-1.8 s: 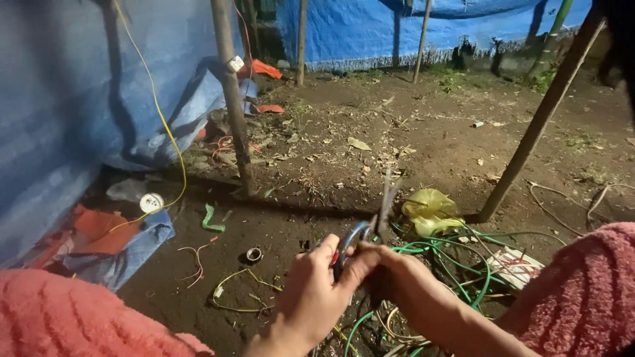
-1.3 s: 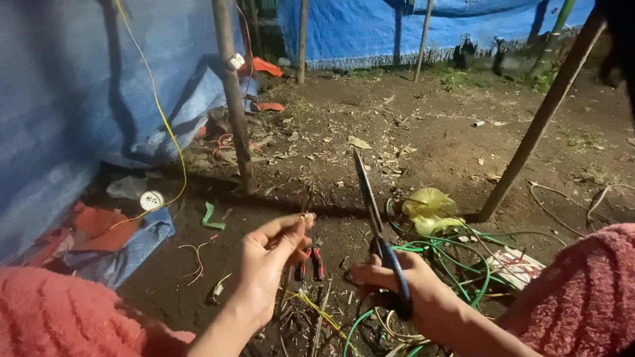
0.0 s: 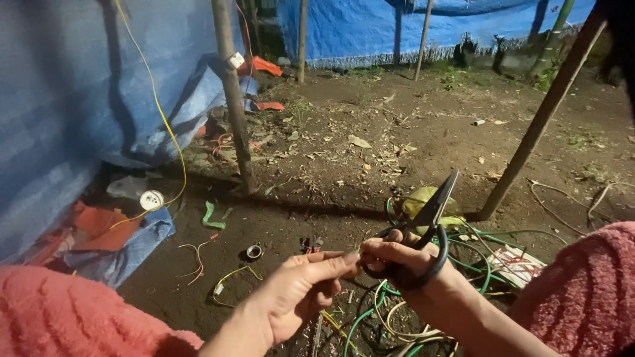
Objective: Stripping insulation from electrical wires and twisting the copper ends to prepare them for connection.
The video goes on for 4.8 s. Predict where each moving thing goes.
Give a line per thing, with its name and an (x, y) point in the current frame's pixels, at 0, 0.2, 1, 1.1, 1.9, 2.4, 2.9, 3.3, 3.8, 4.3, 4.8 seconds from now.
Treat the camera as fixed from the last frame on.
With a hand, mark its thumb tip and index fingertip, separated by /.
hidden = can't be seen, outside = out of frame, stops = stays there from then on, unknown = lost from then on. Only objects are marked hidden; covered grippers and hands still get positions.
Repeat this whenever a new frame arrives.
large dark-handled scissors: (422, 223) (422, 211) (401, 210) (393, 214) (351, 254) (348, 240) (348, 239) (326, 257) (342, 260) stops
grey cable with red and green wire ends: (319, 322) (322, 313) (268, 289) (269, 287) (266, 283) (275, 298) (277, 308) (271, 202) (288, 208) (308, 214) (306, 218)
left hand: (348, 262)/(351, 263) (346, 272)/(345, 271) (306, 223)/(306, 209) (299, 217)/(300, 207) (266, 207)/(275, 196) (284, 215)/(291, 208) (288, 211)/(301, 214) (278, 211)/(281, 233) (294, 221)/(298, 233) (309, 225)/(307, 257) (313, 225)/(311, 243)
right hand: (379, 248)/(374, 248) (373, 255)/(374, 258) (372, 254)/(389, 264) (369, 254)/(375, 272) (342, 280)/(353, 281) (336, 281)/(360, 268) (331, 287)/(359, 266) (340, 299)/(365, 279) (378, 268)/(376, 214) (365, 274)/(331, 215) (359, 278)/(329, 216)

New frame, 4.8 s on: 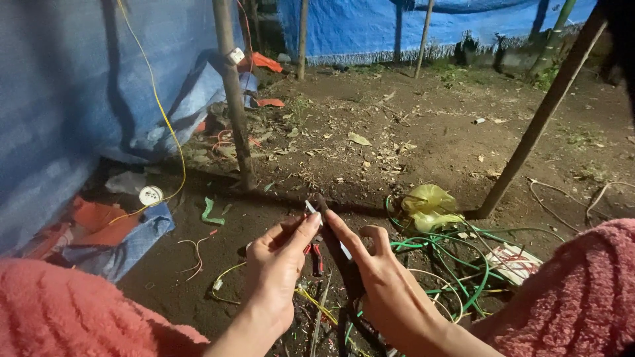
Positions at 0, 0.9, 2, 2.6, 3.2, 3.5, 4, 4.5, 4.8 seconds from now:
large dark-handled scissors: (342, 260) (383, 263) (374, 253) (377, 262) (381, 257) (377, 250) (339, 254) (351, 255) (375, 247)
grey cable with red and green wire ends: (306, 214) (299, 283) (307, 243) (298, 274) (302, 207) (310, 212) (276, 340) stops
left hand: (312, 221)/(310, 239) (306, 237)/(313, 209) (334, 245)/(318, 229) (295, 217)/(316, 214) (305, 221)/(302, 216) (309, 232)/(308, 221) (313, 241)/(320, 231) (309, 242)/(315, 225) (320, 245)/(321, 234)
right hand: (358, 274)/(328, 212) (371, 273)/(373, 203) (415, 261)/(390, 194) (384, 289)/(352, 279) (391, 224)/(356, 260) (380, 228)/(348, 210) (344, 260)/(329, 219) (353, 252)/(325, 215) (391, 213)/(330, 217)

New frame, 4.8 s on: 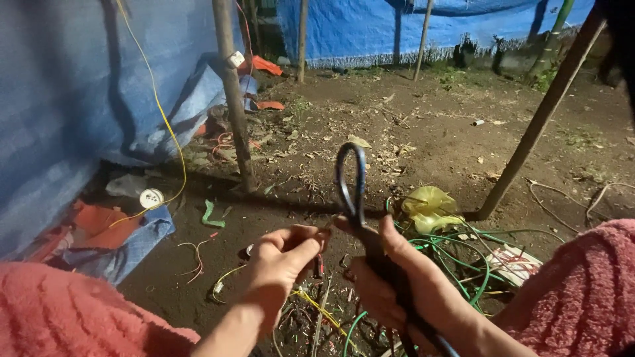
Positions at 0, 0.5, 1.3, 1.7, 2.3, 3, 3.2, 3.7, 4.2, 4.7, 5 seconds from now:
large dark-handled scissors: (374, 248) (398, 237) (410, 241) (406, 242) (400, 244) (407, 244) (404, 246) (399, 248) (405, 304) (395, 258) (343, 257)
grey cable with red and green wire ends: (275, 337) (348, 246) (350, 242) (355, 244) (354, 246) (354, 248) (355, 254) (356, 248) (358, 247) (338, 250) (289, 317)
left hand: (319, 247)/(320, 236) (341, 261)/(347, 261) (349, 252)/(353, 259) (349, 258)/(354, 265) (344, 265)/(353, 259) (348, 263)/(356, 254) (354, 268)/(356, 259) (360, 260)/(356, 260) (360, 258)/(358, 251) (327, 246)/(331, 241) (314, 255)/(324, 252)
right hand: (390, 214)/(330, 218) (366, 243)/(377, 248) (373, 245)/(385, 247) (369, 243)/(374, 243) (364, 254)/(370, 239) (372, 241)/(378, 251) (368, 253)/(372, 245) (377, 249)/(367, 251) (375, 266)/(374, 268) (399, 212)/(374, 268) (349, 261)/(340, 228)

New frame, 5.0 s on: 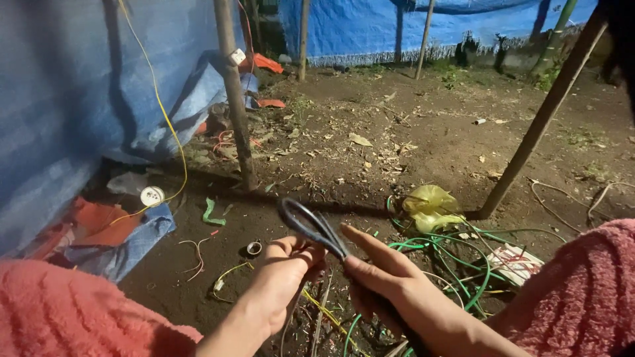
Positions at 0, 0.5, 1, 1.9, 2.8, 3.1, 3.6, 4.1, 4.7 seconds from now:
grey cable with red and green wire ends: (290, 315) (282, 316) (284, 317) (281, 339) (279, 343) (280, 343) (288, 327) (286, 327) (282, 339)
left hand: (314, 254)/(325, 251) (310, 250)/(317, 244) (314, 244)/(325, 243) (320, 234)/(318, 251) (320, 229)/(322, 256) (320, 229)/(321, 252) (320, 245)/(329, 242) (321, 237)/(320, 249) (323, 235)/(325, 253)
right hand: (350, 260)/(341, 226) (347, 262)/(335, 226) (348, 258)/(335, 223) (342, 265)/(330, 229) (339, 263)/(325, 236) (339, 263)/(325, 237) (342, 268)/(352, 208) (344, 270)/(335, 213) (340, 267)/(326, 233)

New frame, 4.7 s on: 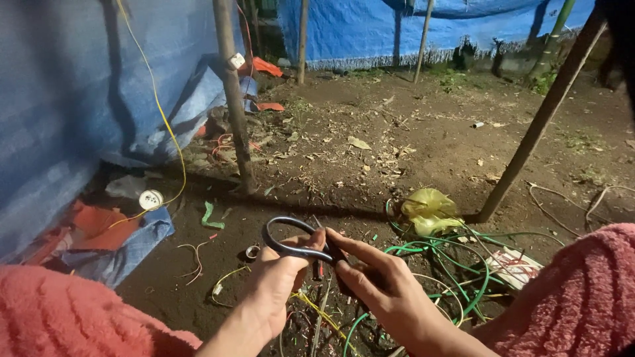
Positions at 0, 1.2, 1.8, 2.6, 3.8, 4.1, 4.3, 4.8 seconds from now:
large dark-handled scissors: (335, 258) (369, 263) (422, 233) (367, 259) stops
grey cable with red and green wire ends: (281, 342) (323, 246) (283, 289) (293, 293) (319, 300) stops
left hand: (322, 238)/(324, 256) (318, 257)/(327, 254) (301, 229)/(314, 225) (297, 226)/(312, 230) (319, 241)/(328, 233) (321, 241)/(327, 241) (320, 241)/(331, 239) (292, 212)/(328, 247)
right hand: (339, 271)/(325, 237) (374, 249)/(344, 243) (423, 220)/(426, 245) (384, 216)/(316, 232) (377, 235)/(393, 281) (383, 243)/(383, 243) (383, 246)/(375, 236) (372, 238)/(394, 289)

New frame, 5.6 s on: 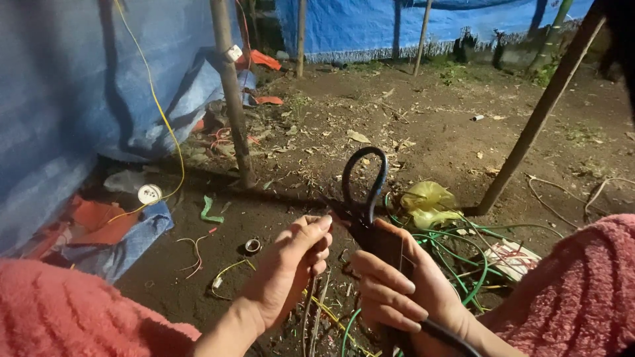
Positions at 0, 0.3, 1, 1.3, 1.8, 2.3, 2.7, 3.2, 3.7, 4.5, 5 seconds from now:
large dark-handled scissors: (377, 243) (381, 241) (387, 235) (382, 241) (348, 252) (336, 245) (340, 246) (339, 245) (386, 251) (362, 264) (363, 266)
grey cable with red and green wire ends: (310, 297) (302, 296) (299, 300) (299, 301) (293, 311) (285, 338) (286, 338) (288, 339) (302, 284) (328, 257) (331, 256)
left hand: (322, 226)/(329, 235) (321, 225)/(337, 233) (316, 220)/(351, 224) (310, 224)/(332, 243) (335, 242)/(334, 261) (340, 240)/(336, 262) (336, 236)/(341, 259) (337, 241)/(337, 263) (306, 215)/(333, 218) (326, 226)/(319, 196) (291, 217)/(308, 219)
right hand: (397, 232)/(381, 221) (387, 217)/(408, 266) (405, 202)/(408, 257) (401, 208)/(363, 205) (356, 245)/(317, 232) (343, 259)/(324, 227) (338, 259)/(326, 227) (338, 258)/(331, 226) (385, 225)/(402, 269) (344, 267)/(359, 297) (348, 271)/(351, 284)

